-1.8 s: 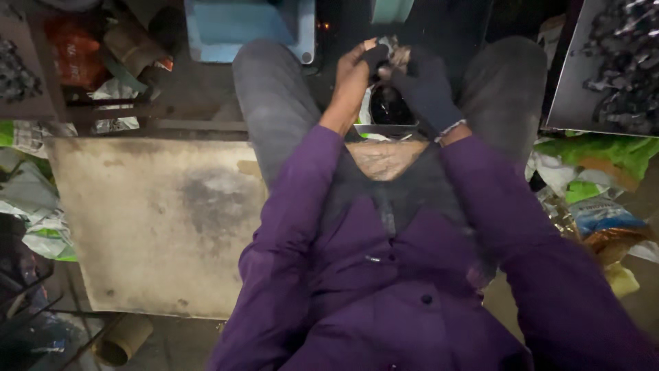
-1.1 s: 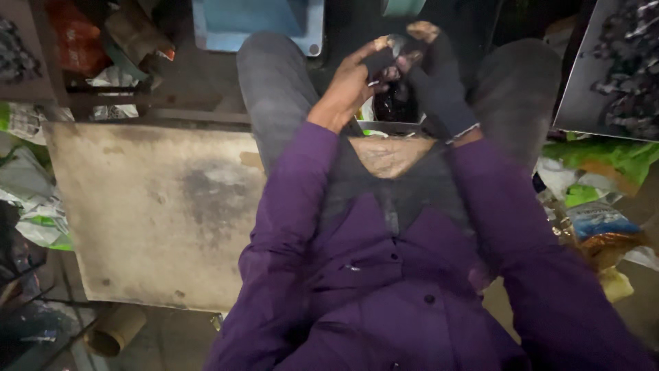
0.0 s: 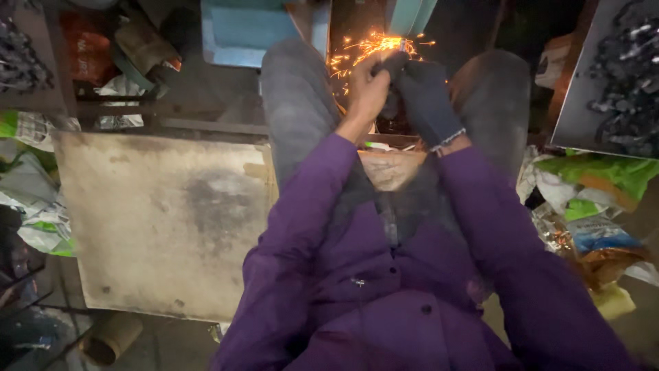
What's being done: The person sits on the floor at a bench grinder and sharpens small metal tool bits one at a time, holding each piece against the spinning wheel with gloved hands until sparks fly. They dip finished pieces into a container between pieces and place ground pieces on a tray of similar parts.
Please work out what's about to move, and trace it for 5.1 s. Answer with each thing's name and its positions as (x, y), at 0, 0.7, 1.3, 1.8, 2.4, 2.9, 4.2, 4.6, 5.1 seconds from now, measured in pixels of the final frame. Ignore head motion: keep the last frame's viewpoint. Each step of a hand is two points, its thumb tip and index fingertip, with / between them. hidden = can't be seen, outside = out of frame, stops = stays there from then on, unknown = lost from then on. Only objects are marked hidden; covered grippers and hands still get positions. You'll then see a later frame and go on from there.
small dark metal part: (398, 54) (424, 40) (438, 89) hidden hidden hidden hidden hidden hidden
small dark metal part: hidden hidden hidden hidden hidden hidden (377, 77) (401, 49) (403, 61)
left hand: (386, 69)/(394, 58) (401, 71)/(409, 47) (407, 104)/(419, 74) (388, 134)/(402, 105) (387, 127)/(392, 100) (390, 131)/(394, 104) (372, 72)/(371, 51) (380, 75)/(393, 57) (391, 62)/(403, 54)
right hand: (396, 70)/(394, 74) (440, 32)/(428, 34) (449, 109)/(466, 82) outside (634, 8)/outside (620, 35)/outside (381, 92)/(380, 90) (401, 62)/(394, 69) (400, 74)/(398, 71)

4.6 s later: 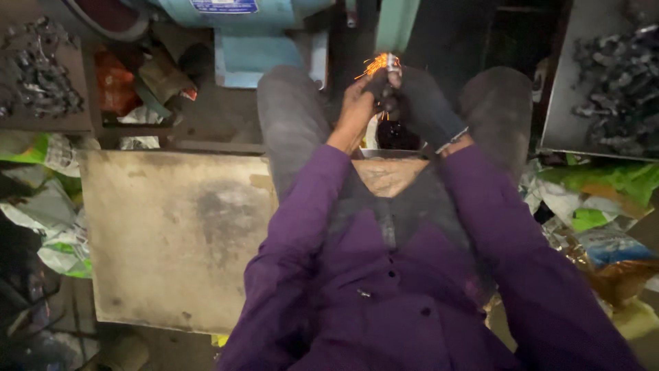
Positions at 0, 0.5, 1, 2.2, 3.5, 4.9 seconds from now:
left hand: (375, 90)/(386, 74) (384, 78)/(396, 71) (382, 82)/(398, 68) (381, 85)/(386, 74) (391, 141)/(404, 123) (380, 94)/(380, 69)
right hand: (392, 76)/(386, 84) (392, 87)/(390, 85) (401, 74)/(394, 77) (386, 80)/(385, 90) outside (398, 82)/(396, 70)

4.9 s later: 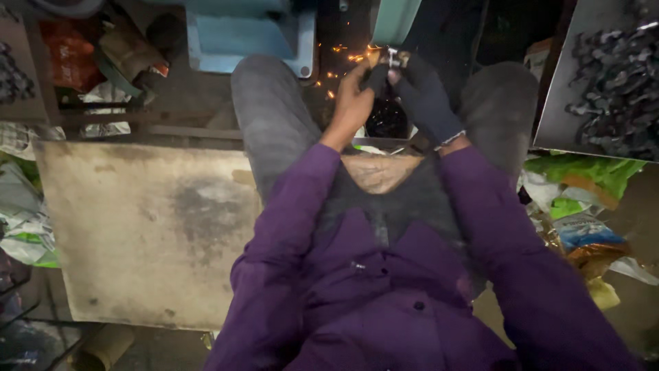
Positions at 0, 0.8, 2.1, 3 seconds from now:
small dark metal part: (394, 59) (384, 74) (383, 72) hidden
left hand: (371, 83)/(372, 55) (373, 77)/(382, 65) (373, 63)/(385, 61) (404, 168)/(440, 148)
right hand: (392, 74)/(389, 60) (394, 81)/(400, 70) (373, 88)/(375, 100) (571, 44)/(584, 27)

